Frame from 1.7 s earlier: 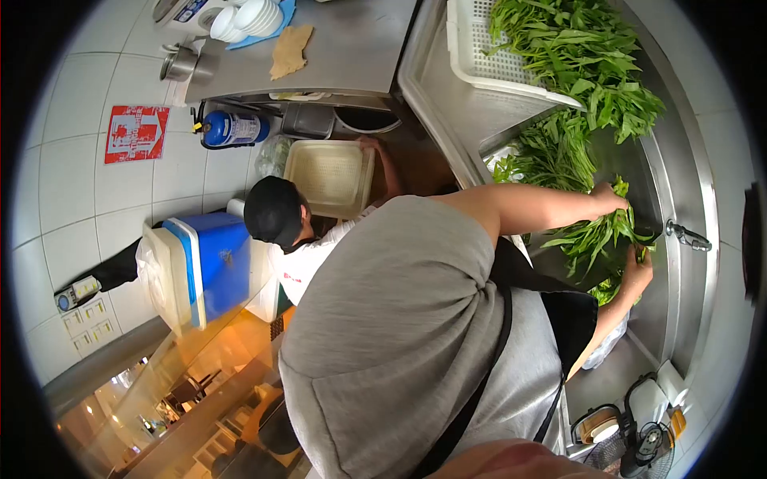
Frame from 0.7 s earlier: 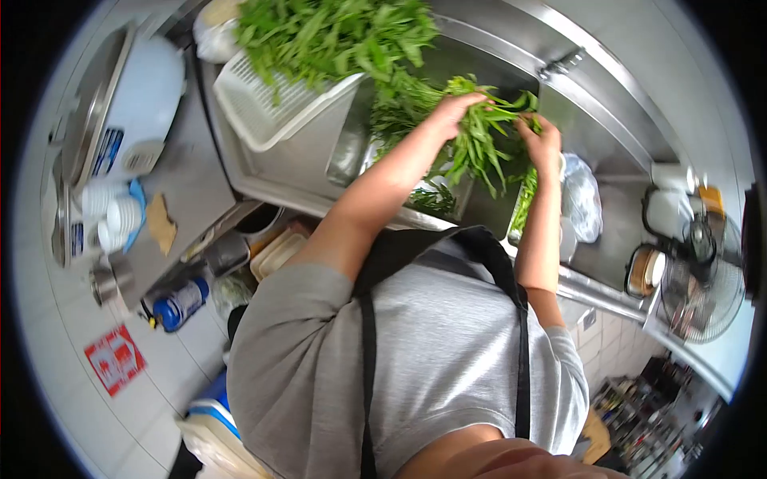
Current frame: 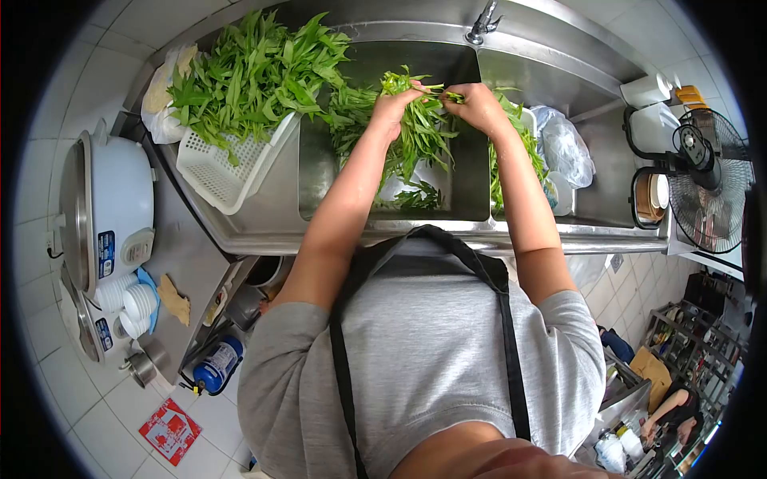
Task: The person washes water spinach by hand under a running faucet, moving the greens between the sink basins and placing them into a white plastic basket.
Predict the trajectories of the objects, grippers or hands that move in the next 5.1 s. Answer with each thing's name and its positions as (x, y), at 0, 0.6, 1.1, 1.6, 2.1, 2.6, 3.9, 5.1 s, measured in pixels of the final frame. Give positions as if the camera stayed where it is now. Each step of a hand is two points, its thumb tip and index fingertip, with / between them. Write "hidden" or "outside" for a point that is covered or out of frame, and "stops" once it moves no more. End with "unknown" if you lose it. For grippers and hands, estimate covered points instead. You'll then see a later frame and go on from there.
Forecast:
bunch of water spinach: (422, 117) (428, 107) (418, 115) (421, 127) (420, 128) (423, 110) (470, 103) (441, 103)
left hand: (422, 86)/(421, 79) (405, 76)/(407, 74) (390, 72)/(400, 72) (418, 89)/(421, 94) (405, 84)/(413, 90) (415, 73)/(419, 73) (466, 61)/(467, 66) (422, 66)/(424, 70)
right hand: (445, 101)/(443, 93) (475, 65)/(470, 64) (448, 121)/(453, 105) (466, 104)/(467, 97) (455, 120)/(456, 112) (459, 93)/(465, 79) (507, 117)/(506, 109) (549, 79)/(544, 76)

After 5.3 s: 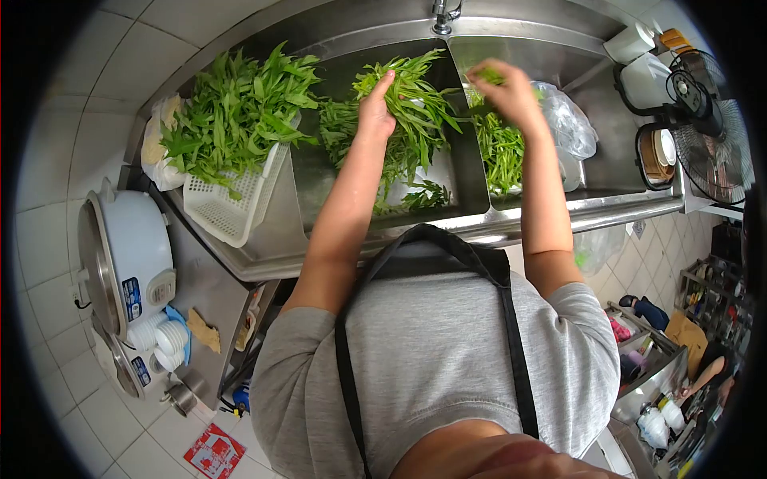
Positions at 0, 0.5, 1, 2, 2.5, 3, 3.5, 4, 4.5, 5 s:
bunch of water spinach: (415, 103) (413, 111) (383, 110) (411, 109) (469, 99) (501, 106) (452, 97) (445, 95) (441, 96) (422, 99)
left hand: (392, 71)/(394, 73) (397, 72)/(398, 74) (376, 71)/(368, 68) (402, 75)/(401, 73) (471, 61)/(472, 63) (522, 68)/(526, 71) (466, 55)/(471, 57) (463, 64)/(463, 67) (464, 70)/(461, 70) (431, 62)/(429, 64)
right hand: (474, 79)/(471, 72) (422, 102)/(422, 87) (462, 71)/(457, 73) (487, 53)/(480, 51) (507, 82)/(508, 77) (565, 95)/(565, 92) (542, 100)/(552, 85) (500, 92)/(499, 86) (480, 82)/(482, 74) (528, 50)/(523, 50)

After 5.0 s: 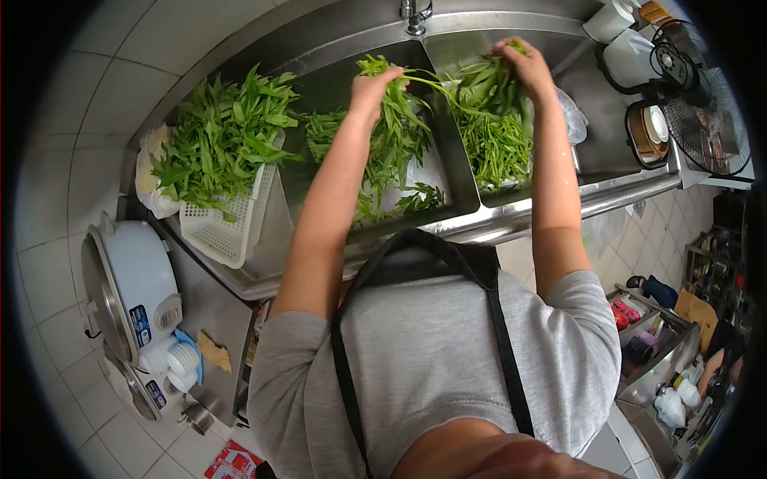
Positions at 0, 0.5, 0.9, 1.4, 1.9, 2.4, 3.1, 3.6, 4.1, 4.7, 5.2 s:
bunch of water spinach: (398, 105) (409, 99) (394, 103) (384, 111) (382, 104) (390, 107) (375, 108) (391, 99) (398, 103) (413, 87) (411, 78)
left hand: (403, 67)/(402, 69) (416, 64)/(415, 65) (368, 63)/(373, 64) (357, 74)/(362, 76) (364, 72)/(366, 76) (378, 78)/(380, 80) (350, 82)/(358, 84) (360, 68)/(368, 68) (378, 73)/(373, 74) (384, 71)/(385, 71) (381, 76)/(388, 71)
right hand: (501, 42)/(495, 42) (430, 74)/(428, 64) (465, 44)/(458, 45) (423, 87)/(424, 82) (428, 65)/(423, 50) (397, 81)/(393, 73) (509, 25)/(503, 23) (415, 119)/(414, 110) (434, 86)/(436, 81) (414, 108)/(417, 100) (409, 102)/(413, 92)

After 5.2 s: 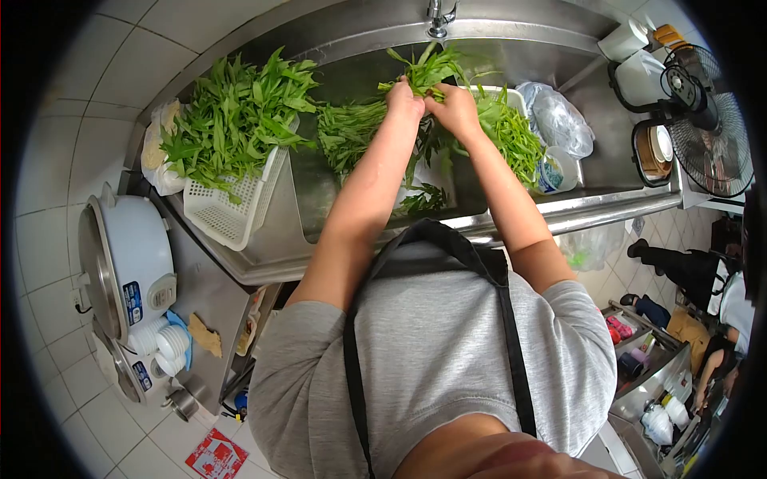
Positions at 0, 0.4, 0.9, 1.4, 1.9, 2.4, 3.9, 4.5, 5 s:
bunch of water spinach: (431, 77) (444, 99) (549, 128) (534, 106) (533, 116) (617, 143) (480, 74) (411, 85) (414, 91)
left hand: (402, 72)/(409, 68) (400, 63)/(410, 57) (443, 46)/(450, 44) (520, 63)/(525, 66) (513, 62)/(516, 63) (527, 98)/(493, 97) (451, 40)/(428, 53) (411, 49)/(420, 64) (417, 73)/(412, 77)
right hand: (429, 99)/(433, 90) (466, 74)/(464, 75) (608, 98)/(603, 95) (532, 101)/(534, 91) (548, 84)/(544, 80) (643, 121)/(640, 116) (454, 46)/(453, 38) (394, 32)/(387, 49) (408, 35)/(411, 38)

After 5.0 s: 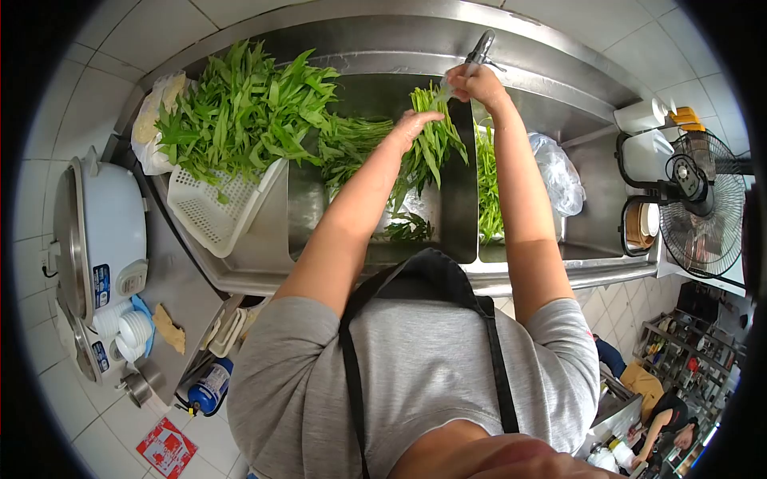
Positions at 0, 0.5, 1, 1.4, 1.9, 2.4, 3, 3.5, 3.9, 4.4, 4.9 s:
bunch of water spinach: (433, 129) (407, 126) (412, 125) (433, 119) (425, 123) (433, 119) (437, 117) (396, 141) (444, 123) (449, 121) (460, 119)
left hand: (442, 112)/(433, 113) (408, 98)/(409, 98) (425, 106)/(422, 107) (442, 98)/(443, 102) (441, 103)/(442, 109) (444, 102)/(441, 96) (441, 109)/(434, 100) (401, 118)/(396, 111) (444, 104)/(447, 103) (459, 107)/(461, 105) (479, 106)/(478, 102)
right hand: (447, 74)/(447, 76) (453, 84)/(452, 84) (449, 74)/(444, 82) (448, 76)/(444, 77) (451, 85)/(450, 84) (444, 87)/(446, 85) (446, 86)/(447, 87) (449, 76)/(446, 84) (452, 95)/(453, 95) (457, 94)/(456, 92) (471, 86)/(467, 84)

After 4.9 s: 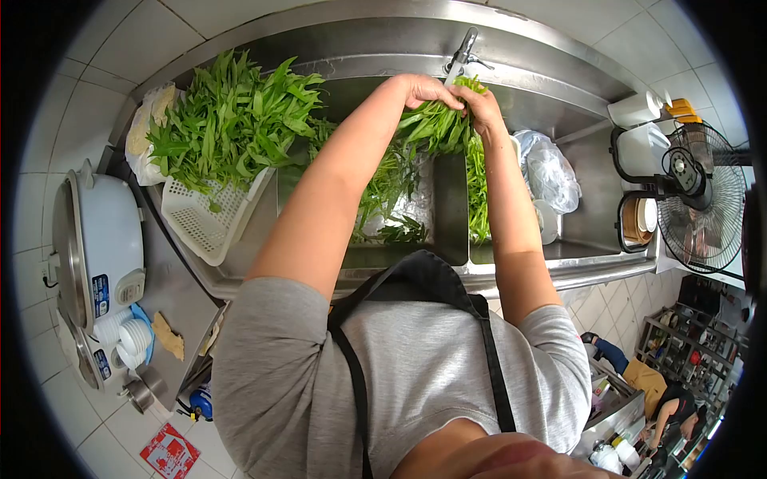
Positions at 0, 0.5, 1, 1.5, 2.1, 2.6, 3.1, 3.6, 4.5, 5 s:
bunch of water spinach: (446, 120) (439, 115) (439, 118) (446, 114) (440, 124) (435, 121) (427, 117) (447, 109) (425, 108) (396, 98)
left hand: (464, 106)/(464, 102) (411, 106)/(417, 111) (390, 120)/(394, 124) (410, 109)/(409, 103) (437, 112)/(418, 115) (433, 114)/(413, 110) (403, 92)/(417, 105) (411, 89)/(439, 88) (438, 127)/(387, 87) (401, 134)/(356, 110)
right hand: (456, 85)/(452, 84) (448, 79)/(446, 77) (444, 89)/(440, 85) (452, 82)/(451, 80) (438, 89)/(443, 87) (432, 90)/(430, 85) (419, 87)/(422, 85) (469, 86)/(463, 82) (415, 80)/(417, 80) (399, 66)/(412, 54)

